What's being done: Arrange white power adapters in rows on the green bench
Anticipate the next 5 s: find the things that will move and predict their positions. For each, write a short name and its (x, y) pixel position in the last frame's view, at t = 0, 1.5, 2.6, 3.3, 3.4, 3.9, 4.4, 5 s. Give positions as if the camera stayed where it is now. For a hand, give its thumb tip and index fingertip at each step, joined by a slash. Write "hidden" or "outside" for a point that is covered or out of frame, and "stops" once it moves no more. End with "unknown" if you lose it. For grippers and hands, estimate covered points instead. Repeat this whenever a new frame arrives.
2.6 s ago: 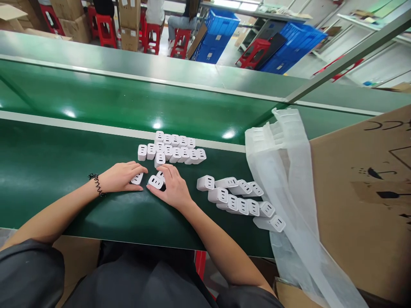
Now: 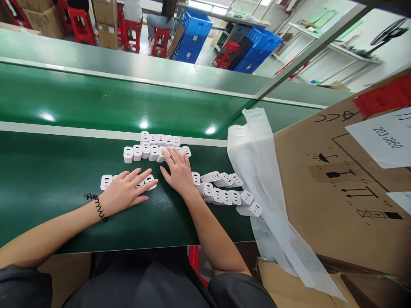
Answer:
white power adapter: (106, 182) (106, 182) (106, 182) (106, 182) (106, 182) (106, 180) (106, 178) (94, 179)
white power adapter: (117, 179) (117, 179) (117, 179) (117, 179) (117, 179) (116, 181) (117, 181) (107, 179)
white power adapter: (148, 180) (139, 181) hidden hidden hidden (136, 182) (137, 183) (127, 182)
white power adapter: (162, 154) (162, 154) (146, 184) (146, 184) (146, 184) (146, 184) (146, 185) (137, 183)
white power adapter: hidden (154, 178) (156, 185) (156, 184) (156, 185) hidden hidden (146, 185)
left hand: (147, 195)/(156, 181) (139, 187)/(144, 175) (141, 190)/(147, 179) (142, 190)/(145, 179) (142, 191)/(145, 177) (123, 191)/(125, 167) (115, 191)/(120, 169) (106, 189)/(110, 165)
right hand: (164, 165)/(162, 151) (165, 186)/(150, 176) (154, 192)/(146, 170) (150, 192)/(143, 169) (146, 193)/(142, 169) (140, 195)/(135, 177) (139, 196)/(135, 180) (137, 190)/(133, 175)

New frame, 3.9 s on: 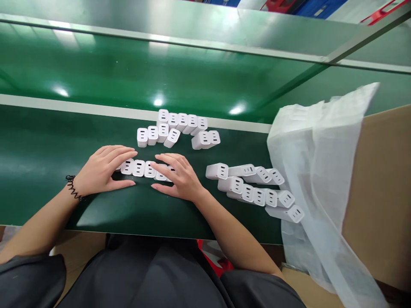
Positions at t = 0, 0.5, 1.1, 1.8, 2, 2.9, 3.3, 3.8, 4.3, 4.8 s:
white power adapter: (109, 163) (115, 163) (102, 162) (104, 164) (103, 164) (116, 164) (115, 165) (121, 169) (134, 171) (114, 179)
white power adapter: (127, 167) (128, 166) (116, 163) (118, 164) (118, 165) (126, 166) (126, 165) (132, 169) (145, 170) (124, 167)
white power adapter: (138, 169) (136, 168) (136, 168) (136, 168) (136, 168) (136, 168) (136, 168) (142, 167) (155, 172) (135, 155)
white power adapter: (150, 169) (151, 171) (139, 169) (139, 169) (139, 169) (180, 163) (191, 157) (208, 163) stops
white power adapter: (161, 173) (160, 173) (149, 170) (150, 171) (150, 170) (161, 172) (161, 172) (161, 172) (166, 178) (155, 174)
white power adapter: hidden hidden (161, 175) (162, 176) (162, 175) (173, 174) (173, 174) (173, 174) (169, 176) (165, 178)
left hand: (134, 179)/(137, 152) (126, 178)/(131, 154) (116, 175)/(121, 148) (111, 172)/(120, 153) (114, 175)/(122, 154) (122, 176)/(129, 154) (123, 177)/(129, 155) (134, 178)/(137, 160) (143, 180)/(145, 159) (123, 157)/(130, 150)
right hand: (153, 184)/(149, 164) (152, 184)/(148, 168) (150, 178)/(146, 162) (152, 177)/(145, 162) (152, 176)/(146, 162) (176, 170)/(195, 153) (191, 164)/(187, 145) (174, 182)/(173, 156) (151, 181)/(150, 162) (148, 183)/(149, 161)

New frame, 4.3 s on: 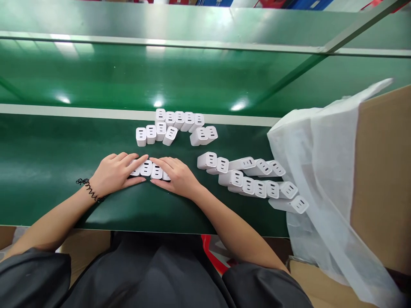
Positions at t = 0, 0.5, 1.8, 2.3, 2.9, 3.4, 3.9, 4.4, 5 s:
white power adapter: (135, 169) (117, 176) (38, 307) hidden hidden hidden hidden hidden hidden
white power adapter: (146, 169) (124, 166) (25, 306) hidden hidden hidden hidden hidden hidden
white power adapter: (157, 171) (135, 155) (38, 280) hidden hidden hidden hidden hidden hidden
white power adapter: (166, 175) (155, 172) hidden hidden hidden hidden hidden (121, 201) (123, 163)
white power adapter: (168, 172) (165, 175) hidden hidden hidden hidden hidden (133, 205) (162, 175)
left hand: (144, 178)/(146, 157) (123, 155)/(130, 150) outside/(15, 294) outside outside outside outside (73, 216)/(71, 195) (169, 179)/(169, 162)
right hand: (152, 179)/(150, 160) (149, 181)/(149, 159) outside (63, 286)/outside (48, 298)/outside (65, 276)/(54, 275) (14, 282)/(1, 279) (78, 147)/(74, 118) (171, 147)/(166, 130)

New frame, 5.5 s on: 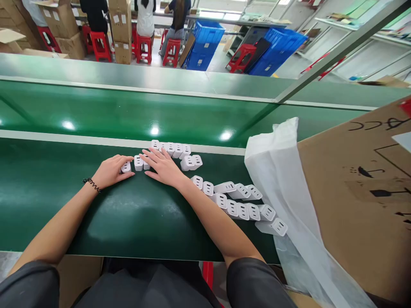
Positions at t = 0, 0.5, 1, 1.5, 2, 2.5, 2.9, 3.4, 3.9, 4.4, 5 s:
white power adapter: (138, 162) (139, 181) (139, 181) (138, 187) (137, 182) (136, 182) (135, 183) (134, 184) (135, 194) stops
white power adapter: (146, 163) (149, 182) (151, 185) (151, 182) (147, 178) (146, 182) (145, 182) (145, 183) (145, 192) stops
white power adapter: (152, 164) (150, 172) (152, 173) (152, 171) (159, 169) (155, 182) (155, 184) (155, 184) (155, 193) stops
white power adapter: (160, 174) (159, 186) (164, 185) (163, 188) (166, 184) (163, 192) (168, 184) (165, 185) (165, 195) stops
left hand: (134, 172)/(133, 160) (135, 187)/(138, 174) (143, 188)/(143, 176) (144, 191)/(141, 178) (145, 188)/(150, 179) (144, 189)/(146, 180) (144, 189)/(147, 177) (139, 189)/(145, 174) (140, 198)/(146, 185) (139, 203)/(146, 187) (141, 204)/(148, 186)
right hand: (147, 170)/(139, 156) (149, 192)/(145, 165) (155, 190)/(153, 172) (152, 189)/(155, 185) (158, 181)/(157, 167) (155, 198)/(153, 176) (162, 190)/(160, 171) (163, 192)/(158, 172) (161, 201)/(154, 185) (160, 206)/(153, 184) (161, 205)/(155, 183)

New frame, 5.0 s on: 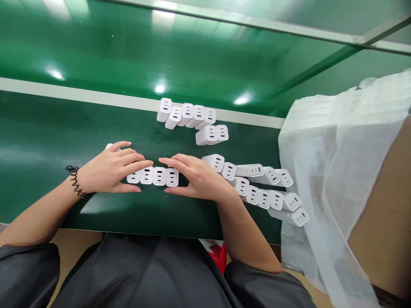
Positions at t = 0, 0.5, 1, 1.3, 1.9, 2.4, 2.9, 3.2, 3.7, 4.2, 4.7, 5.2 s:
white power adapter: (134, 175) (135, 174) (123, 163) (121, 162) (113, 156) (101, 147) (39, 213) (2, 265) outside hidden hidden hidden
white power adapter: (146, 175) (148, 174) (135, 174) (134, 174) (147, 172) (90, 145) stops
white power adapter: (159, 176) (161, 176) (148, 175) (147, 174) (159, 177) (161, 169) stops
white power adapter: (172, 177) (172, 177) (195, 170) (198, 166) stops
left hand: (141, 187)/(152, 164) (142, 187)/(158, 174) (133, 185)/(146, 148) (123, 180)/(132, 147) (140, 185)/(140, 158) (64, 122)/(118, 138) (6, 206)/(63, 193) outside/(9, 274) outside outside outside (85, 216)/(71, 197)
right hand: (166, 188)/(160, 161) (166, 189)/(162, 162) (181, 176)/(179, 161) (147, 188)/(137, 171) (148, 183)/(141, 162) (149, 187)/(150, 169) (53, 234)/(36, 230) (29, 259)/(6, 263) (25, 278)/(5, 300) (55, 294)/(63, 290) (21, 271)/(28, 270) (127, 150)/(120, 134)

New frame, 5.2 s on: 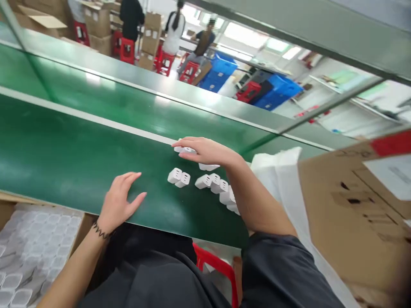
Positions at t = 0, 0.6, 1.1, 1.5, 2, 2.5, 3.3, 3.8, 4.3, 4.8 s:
white power adapter: (184, 179) (179, 169) (148, 158) stops
white power adapter: hidden (184, 143) (162, 169) (163, 173) (163, 172) (164, 171) (173, 167) stops
white power adapter: hidden (190, 148) (169, 173) (172, 176) (173, 173) (172, 173) (177, 174) stops
white power adapter: hidden hidden hidden (183, 177) (185, 174) (185, 175) (181, 186) (178, 189) (183, 194) (180, 184)
left hand: (143, 193)/(143, 175) (183, 178)/(182, 171) (156, 163)/(156, 155) (165, 179)/(161, 165) (167, 180)/(165, 167) (169, 179)/(167, 166) (175, 196)/(178, 163) (174, 199)/(171, 190) (171, 191)/(178, 187) (167, 180)/(172, 169)
right hand: (181, 153)/(172, 147) (185, 153)/(182, 133) (166, 181)/(157, 164) (169, 187)/(172, 168) (173, 181)/(176, 168) (184, 186)/(177, 165) (183, 186)/(177, 165) (184, 187)/(180, 179) (184, 195)/(181, 188) (177, 191)/(173, 176)

